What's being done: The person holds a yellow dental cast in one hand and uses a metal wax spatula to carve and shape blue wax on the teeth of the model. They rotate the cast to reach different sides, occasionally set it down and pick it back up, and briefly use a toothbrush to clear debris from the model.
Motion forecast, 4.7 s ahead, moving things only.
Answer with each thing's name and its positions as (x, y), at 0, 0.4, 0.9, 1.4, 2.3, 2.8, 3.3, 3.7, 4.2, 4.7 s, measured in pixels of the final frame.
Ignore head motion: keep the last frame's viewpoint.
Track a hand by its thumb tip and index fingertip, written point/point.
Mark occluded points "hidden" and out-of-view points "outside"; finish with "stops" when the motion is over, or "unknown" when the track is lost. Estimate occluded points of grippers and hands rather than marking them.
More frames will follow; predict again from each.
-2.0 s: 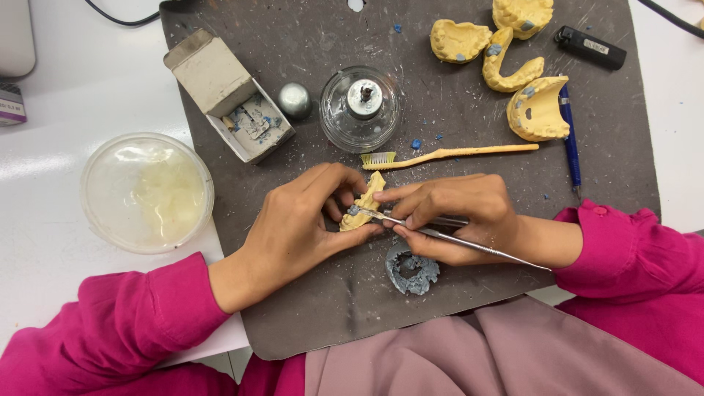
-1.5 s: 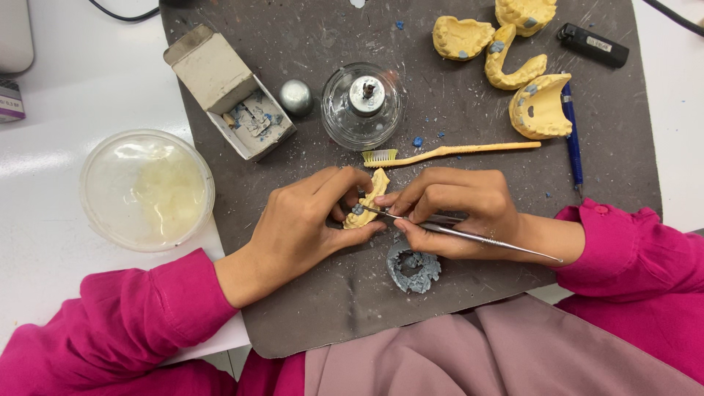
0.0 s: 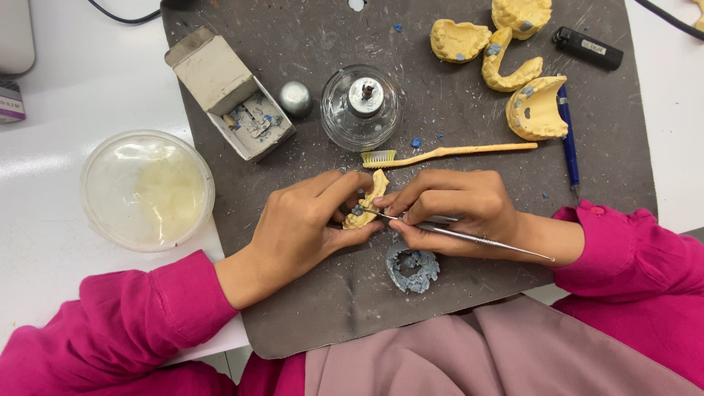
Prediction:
small yellow partial dental cast with blue wax: (367, 201) (367, 200) (367, 201) (368, 201) (368, 201) (368, 201) (368, 201) (371, 207) (375, 219) (374, 221)
thin metal wax spatula: (459, 234) (462, 231) (462, 237) (457, 247) (461, 247) (459, 252) (460, 247) (500, 183) (495, 219) (497, 245)
left hand: (376, 229)/(367, 187) (374, 230)/(366, 188) (375, 229)/(366, 188) (374, 227)/(368, 186) (371, 226)/(367, 186) (372, 227)/(367, 187) (372, 227)/(369, 187) (370, 232)/(368, 188) (364, 219)/(378, 179) (364, 214)/(388, 183)
right hand: (399, 227)/(415, 226) (402, 224)/(423, 224) (401, 227)/(421, 228) (394, 230)/(418, 233) (397, 230)/(424, 236) (397, 229)/(425, 236) (399, 228)/(424, 232) (435, 178)/(452, 172) (429, 216)/(439, 204) (421, 232)/(442, 228)

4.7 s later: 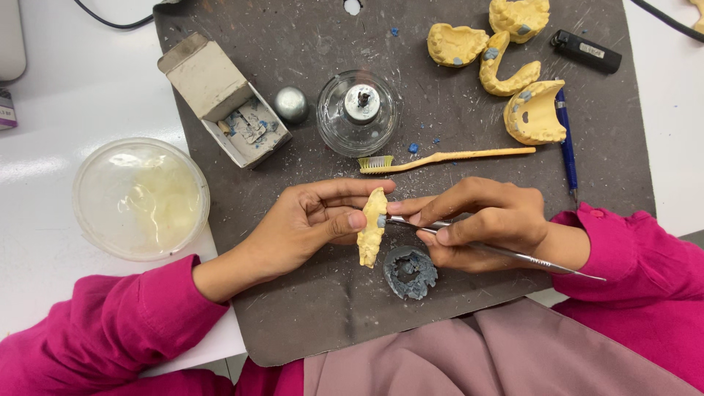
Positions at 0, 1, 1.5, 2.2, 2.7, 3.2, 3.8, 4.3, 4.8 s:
thin metal wax spatula: (495, 250) (493, 250) (499, 248) (495, 248) (495, 254) (492, 257) (490, 253) (484, 248) (479, 248)
left hand: (361, 218)/(386, 187) (363, 222)/(383, 191) (363, 220)/(383, 190) (364, 222)/(385, 190) (365, 217)/(384, 188) (364, 219)/(382, 187) (363, 205)/(388, 182) stops
right hand: (420, 236)/(440, 233) (418, 245)/(430, 237) (421, 245)/(435, 238) (420, 244)/(435, 234) (419, 243)/(430, 243) (417, 244)/(425, 242) (414, 238)/(429, 240) (412, 234)/(421, 233) (411, 240)/(415, 234)

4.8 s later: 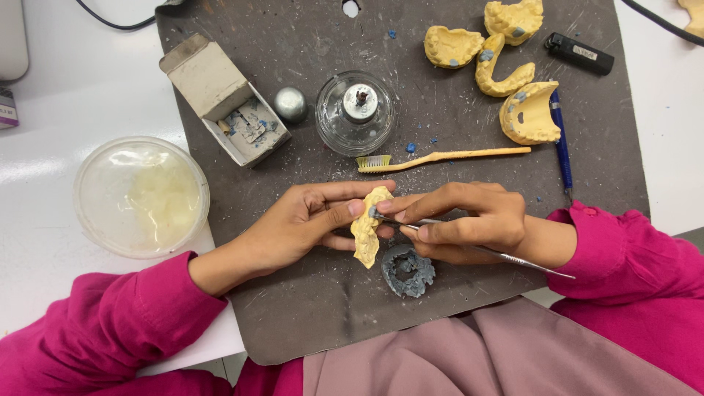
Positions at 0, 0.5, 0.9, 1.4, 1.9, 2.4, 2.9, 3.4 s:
small yellow partial dental cast with blue wax: (370, 225) (370, 227) (358, 212) (355, 221) stops
thin metal wax spatula: (476, 247) (480, 250) (487, 227) (476, 251) (473, 246) (475, 240) stops
left hand: (361, 204)/(390, 185) (360, 206)/(390, 185) (364, 224)/(391, 188) (372, 231)/(392, 197) (371, 230)/(393, 197) (373, 231)/(392, 203) stops
right hand: (409, 239)/(413, 233) (406, 236)/(420, 234) (411, 219)/(431, 212) (402, 230)/(419, 230) (400, 231)/(416, 227) (401, 226)/(426, 226) stops

